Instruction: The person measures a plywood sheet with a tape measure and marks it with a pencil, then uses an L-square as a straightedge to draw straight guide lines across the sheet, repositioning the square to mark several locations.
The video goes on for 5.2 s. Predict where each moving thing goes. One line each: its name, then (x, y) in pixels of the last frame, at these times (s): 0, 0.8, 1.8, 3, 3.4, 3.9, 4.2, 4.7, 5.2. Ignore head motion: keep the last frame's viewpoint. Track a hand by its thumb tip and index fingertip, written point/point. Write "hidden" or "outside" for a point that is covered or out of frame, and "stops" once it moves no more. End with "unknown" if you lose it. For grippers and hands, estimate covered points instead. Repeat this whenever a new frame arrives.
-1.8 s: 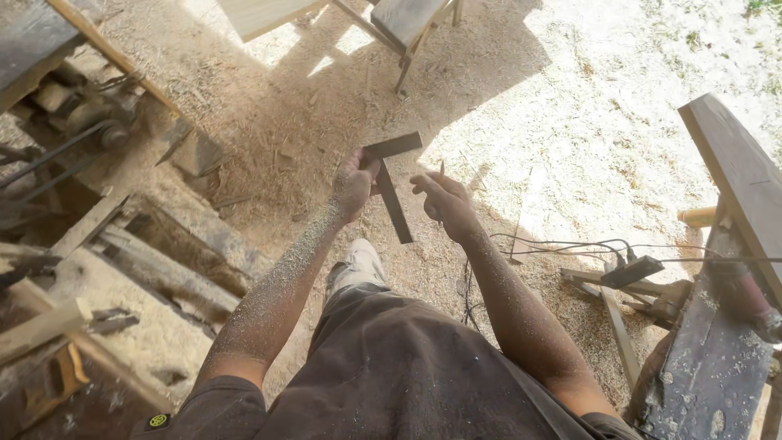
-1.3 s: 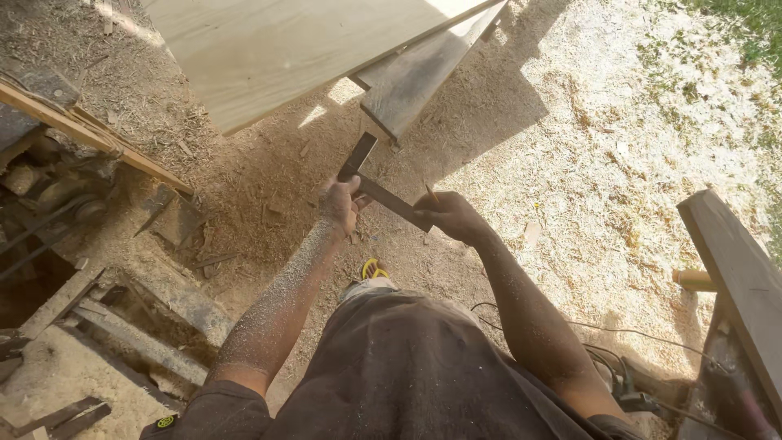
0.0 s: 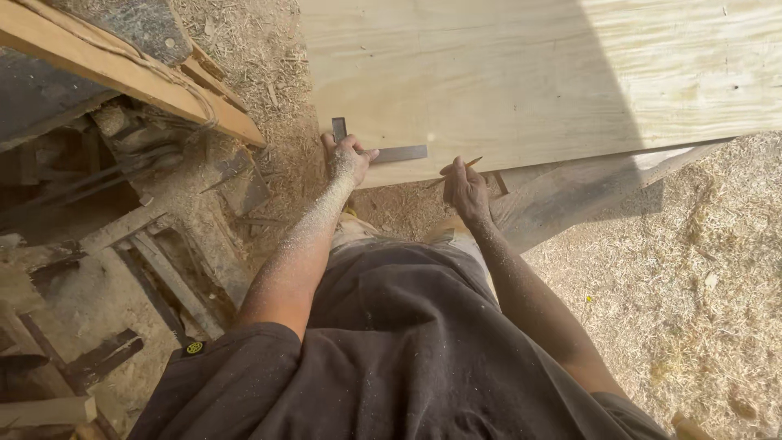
yellow pencil: (455, 172) (445, 166) (437, 168) (433, 171) (462, 164) (460, 170) (464, 173) (456, 176) (447, 174)
left hand: (379, 152)/(358, 153) (378, 146)/(355, 149) (380, 146)/(358, 149) (381, 149)/(353, 102) (357, 146)/(349, 136) (361, 166)/(341, 139) (355, 161)/(340, 150) (362, 150)/(338, 148) (364, 151)/(335, 147)
right hand: (458, 160)/(442, 174) (432, 160)/(434, 156) (424, 161)/(429, 155) (422, 161)/(424, 154) (451, 149)/(449, 144) (445, 161)/(449, 154) (450, 164)/(452, 158) (442, 168)/(444, 163) (434, 166)/(436, 160)

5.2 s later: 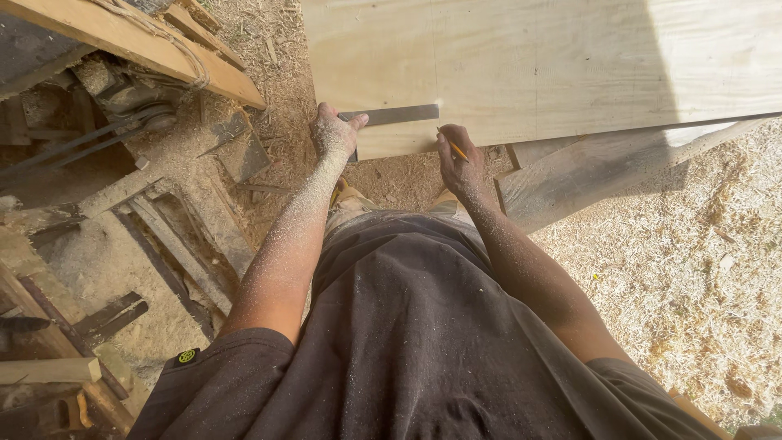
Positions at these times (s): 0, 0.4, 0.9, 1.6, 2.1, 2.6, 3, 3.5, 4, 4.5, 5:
metal L-square: (379, 117) (380, 117) (379, 117) (383, 117) (382, 117) (383, 117) (382, 117) (382, 116) (401, 130) (393, 127) (394, 127)
yellow pencil: (455, 147) (454, 145) (444, 144) (418, 141) (419, 141) (419, 141) (418, 142) (421, 144) (415, 158) (422, 155) (437, 143)
left hand: (366, 118)/(335, 112) (366, 117)/(335, 111) (367, 118)/(336, 113) (369, 116)/(341, 113) (368, 117)/(340, 114) (368, 117)/(340, 114) (368, 117)/(340, 113) (366, 116)/(340, 114) (391, 176)/(392, 149) (385, 180)/(395, 127) (383, 186)/(397, 112)
right hand: (441, 137)/(444, 131) (442, 137)/(445, 131) (432, 133)/(436, 129) (408, 135)/(410, 130) (409, 136)/(411, 131) (407, 134)/(409, 130) (407, 134)/(409, 130) (413, 134)/(412, 136) (398, 165)/(393, 171) (404, 163)/(404, 162) (424, 141)/(422, 155)

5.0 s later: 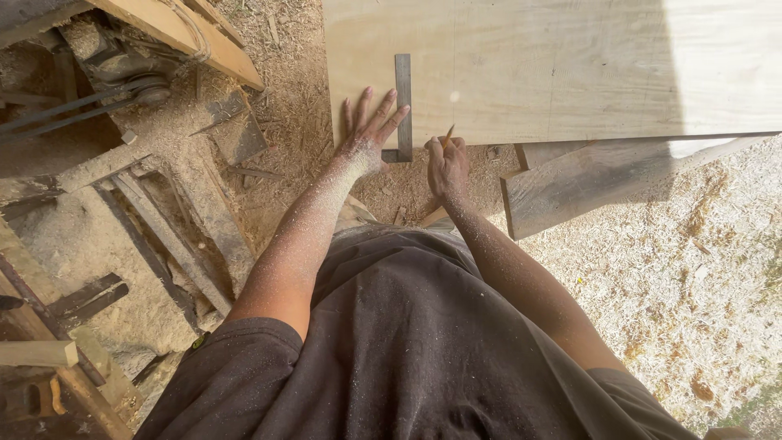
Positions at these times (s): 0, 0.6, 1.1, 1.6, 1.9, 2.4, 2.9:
yellow pencil: (447, 138) (430, 142) (428, 140) (427, 138) (427, 128) (431, 94) (426, 83)
left hand: (388, 178)/(409, 103) (381, 158)/(413, 103) (383, 163)/(411, 105) (386, 175)/(409, 107) (382, 167)/(406, 101) (382, 151)/(407, 97) (387, 142)/(408, 97)
right hand: (435, 135)/(431, 150) (422, 137)/(423, 120) (421, 136)/(419, 118) (421, 135)/(419, 117) (420, 123)/(418, 104) (422, 89)/(423, 72) (418, 79)/(418, 60)

